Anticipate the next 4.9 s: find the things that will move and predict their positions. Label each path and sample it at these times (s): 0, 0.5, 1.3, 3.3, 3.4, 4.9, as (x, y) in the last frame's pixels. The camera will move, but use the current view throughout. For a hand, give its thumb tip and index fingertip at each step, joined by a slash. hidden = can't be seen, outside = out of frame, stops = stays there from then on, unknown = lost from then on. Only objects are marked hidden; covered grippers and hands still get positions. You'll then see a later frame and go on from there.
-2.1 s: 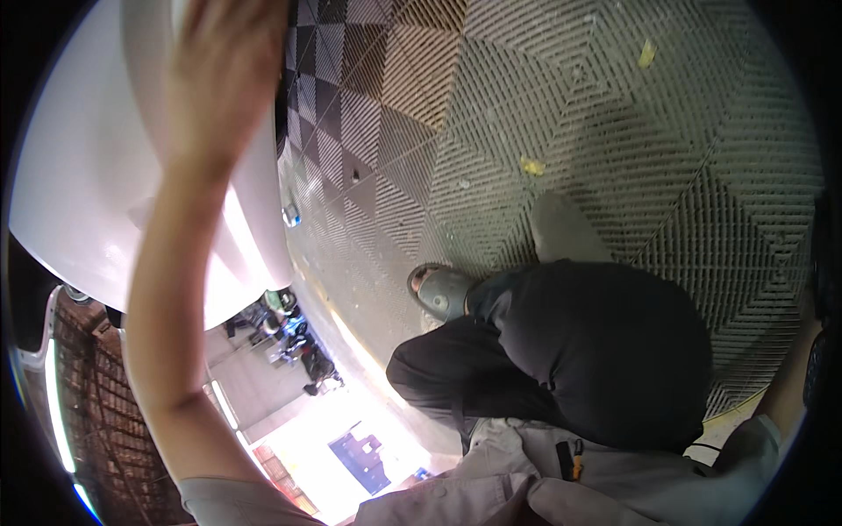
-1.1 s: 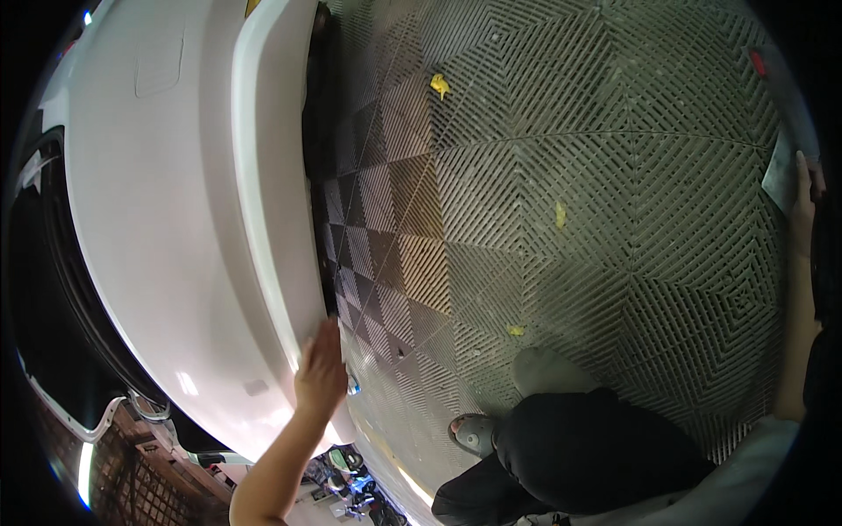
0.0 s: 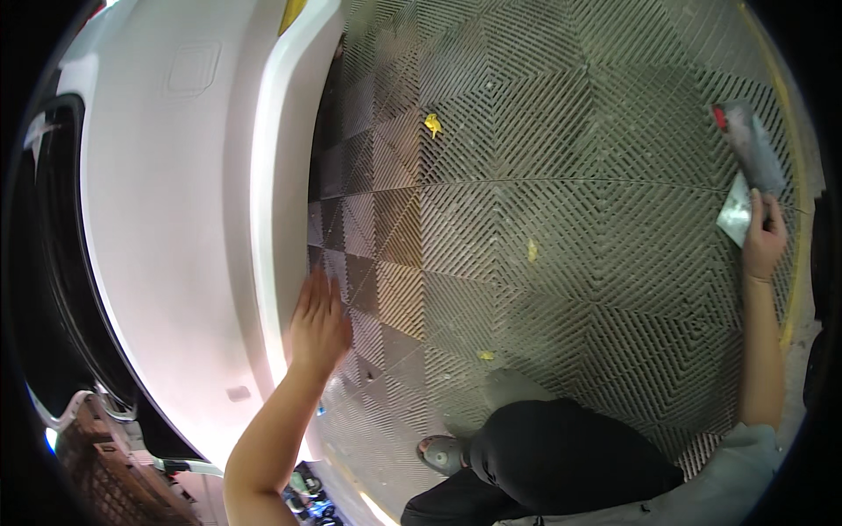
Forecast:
metal putty plate with red dab: (750, 147) (624, 181) (450, 513) (429, 235) (423, 253) (345, 206)
thin metal putty scraper: (737, 213) (645, 284) (452, 475) hidden hidden hidden
left hand: (343, 317)/(334, 287) (463, 442)/(452, 424) (432, 514)/(442, 516) (397, 251)/(403, 267) (391, 270)/(397, 284) (352, 250)/(360, 244)
right hand: (754, 196)/(754, 192) (657, 250)/(649, 249) (454, 482)/(442, 470) (744, 156)/(750, 105) (743, 156)/(750, 106) unknown

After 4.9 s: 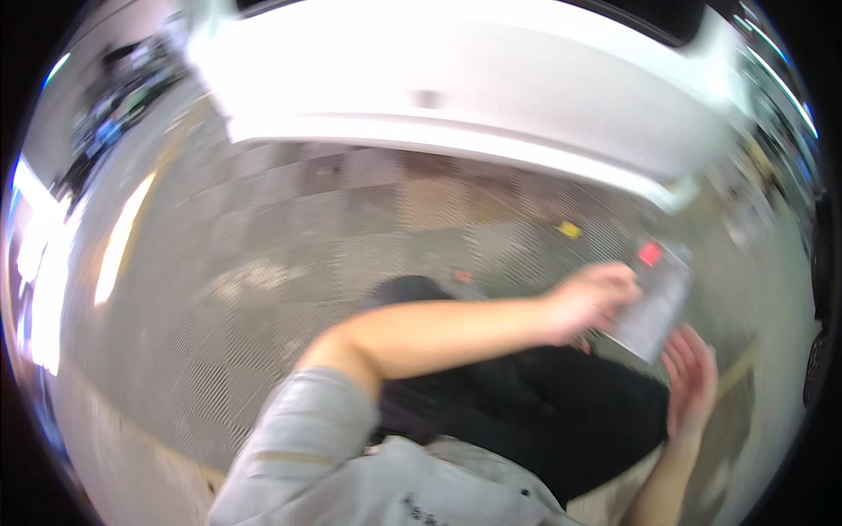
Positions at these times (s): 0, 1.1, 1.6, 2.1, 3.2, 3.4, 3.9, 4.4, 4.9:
metal putty plate with red dab: (650, 300) (554, 228) (536, 226) (534, 264) stops
thin metal putty scraper: hidden (629, 271) (647, 252) (648, 205) (645, 195) (641, 200) (644, 205) (643, 198) (642, 196)
left hand: (633, 292)/(630, 291) (553, 249)/(545, 215) (534, 240)/(525, 212) (533, 271)/(528, 249) stops
right hand: (706, 348)/(681, 327) (615, 288)/(619, 261) (634, 263)/(644, 237) (630, 209)/(644, 191) (629, 201)/(643, 182) (627, 206)/(640, 186) (628, 210)/(645, 189) (626, 205)/(638, 182) (626, 202)/(637, 181)

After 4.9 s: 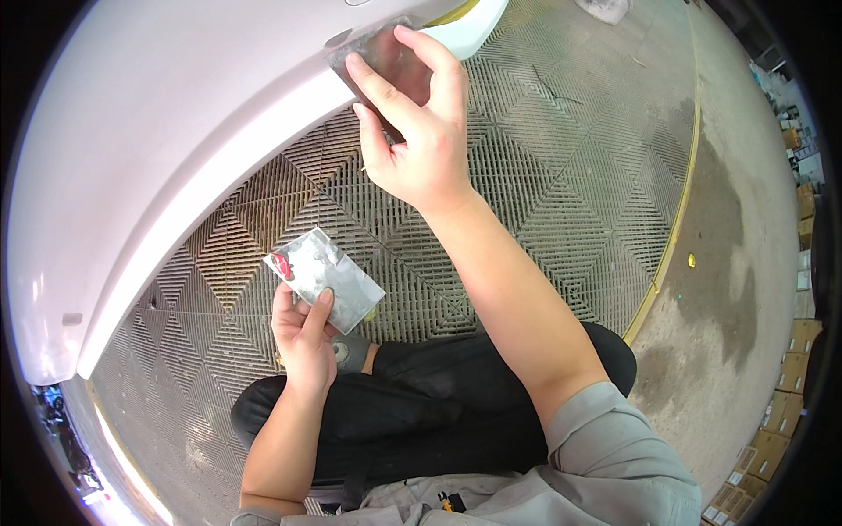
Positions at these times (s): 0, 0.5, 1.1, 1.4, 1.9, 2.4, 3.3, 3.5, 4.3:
metal putty plate with red dab: (325, 279) (324, 279) (322, 279) (315, 280) (290, 289) (241, 306) (254, 292) (255, 292) (199, 293)
thin metal putty scraper: (385, 76) (389, 78) (376, 79) (425, 80) (385, 144) (346, 295) (385, 76) (386, 87) (336, 270)
left hand: (323, 293)/(307, 266) (323, 292)/(306, 265) (321, 296)/(307, 266) (314, 295)/(299, 267) (287, 308)/(265, 272) (239, 328)/(215, 291) (249, 313)/(235, 279) (250, 313)/(237, 278) (208, 315)/(180, 293)
right hand: (368, 107)/(348, 66) (372, 107)/(352, 65) (364, 120)/(350, 67) (395, 110)/(397, 53) (381, 190)/(347, 132) (367, 326)/(313, 289) (393, 95)/(372, 75) (397, 107)/(376, 93) (348, 281)/(323, 257)

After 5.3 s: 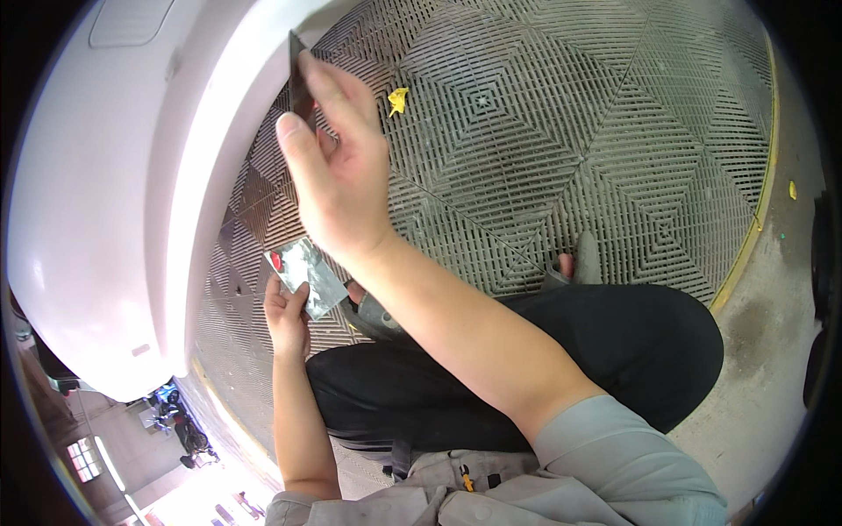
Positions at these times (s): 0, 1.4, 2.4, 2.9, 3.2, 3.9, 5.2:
thin metal putty scraper: (301, 85) (274, 126) (307, 77) (302, 125) (300, 66) (328, 73) (290, 124)
right hand: (276, 126)/(302, 63) (251, 157)/(269, 84) (284, 121)/(305, 56) (280, 149)/(290, 87) (276, 116)/(298, 53) (308, 112)/(324, 54) (268, 154)/(280, 87)

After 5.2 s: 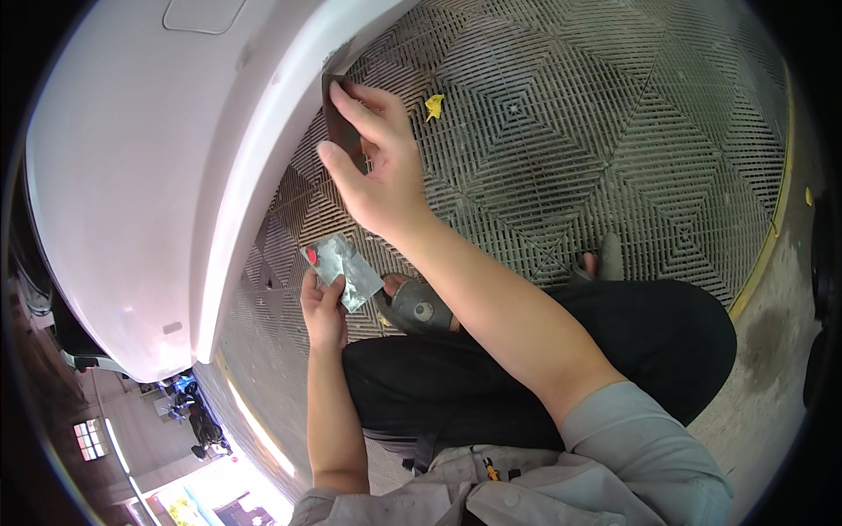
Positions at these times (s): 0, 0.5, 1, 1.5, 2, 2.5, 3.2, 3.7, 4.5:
metal putty plate with red dab: (342, 271) (341, 272) (338, 276) (339, 274) (339, 275) (340, 276) (338, 273) (299, 289) (281, 295)
thin metal putty scraper: (341, 121) (329, 126) (396, 100) (398, 79) (383, 89) (363, 106) (360, 115) (294, 260) (349, 277)
left hand: (339, 277)/(329, 257) (336, 279)/(327, 261) (335, 281)/(323, 261) (335, 282)/(324, 262) (335, 282)/(325, 262) (336, 282)/(325, 263) (334, 280)/(323, 261) (299, 301)/(283, 280) (285, 308)/(269, 292)
right hand: (320, 147)/(332, 87) (316, 159)/(324, 96) (365, 126)/(391, 65) (358, 106)/(387, 53) (354, 120)/(377, 66) (340, 135)/(354, 76) (337, 147)/(345, 88) (318, 283)/(279, 246) (364, 287)/(331, 273)

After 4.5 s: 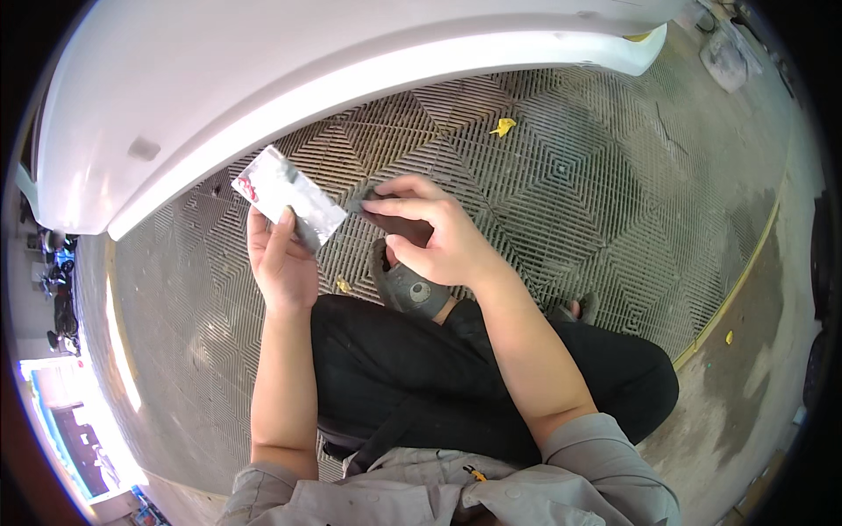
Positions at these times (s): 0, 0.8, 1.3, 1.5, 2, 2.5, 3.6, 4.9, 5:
metal putty plate with red dab: (289, 197) (306, 194) (319, 194) (320, 195) (320, 198) hidden (345, 204) stops
thin metal putty scraper: (391, 220) (579, 126) (589, 113) (576, 102) (571, 105) (528, 107) (548, 112) (559, 103) (563, 93)
left hand: (287, 214)/(275, 187) (302, 206)/(295, 175) (314, 205)/(307, 176) stops
right hand: (400, 238)/(375, 205) (558, 133)/(580, 123) (564, 109)/(596, 103) (546, 103)/(579, 97) (542, 104)/(581, 96) (503, 113)/(540, 101) (526, 111)/(555, 103) (538, 104)/(562, 96) (544, 97)/(563, 92)

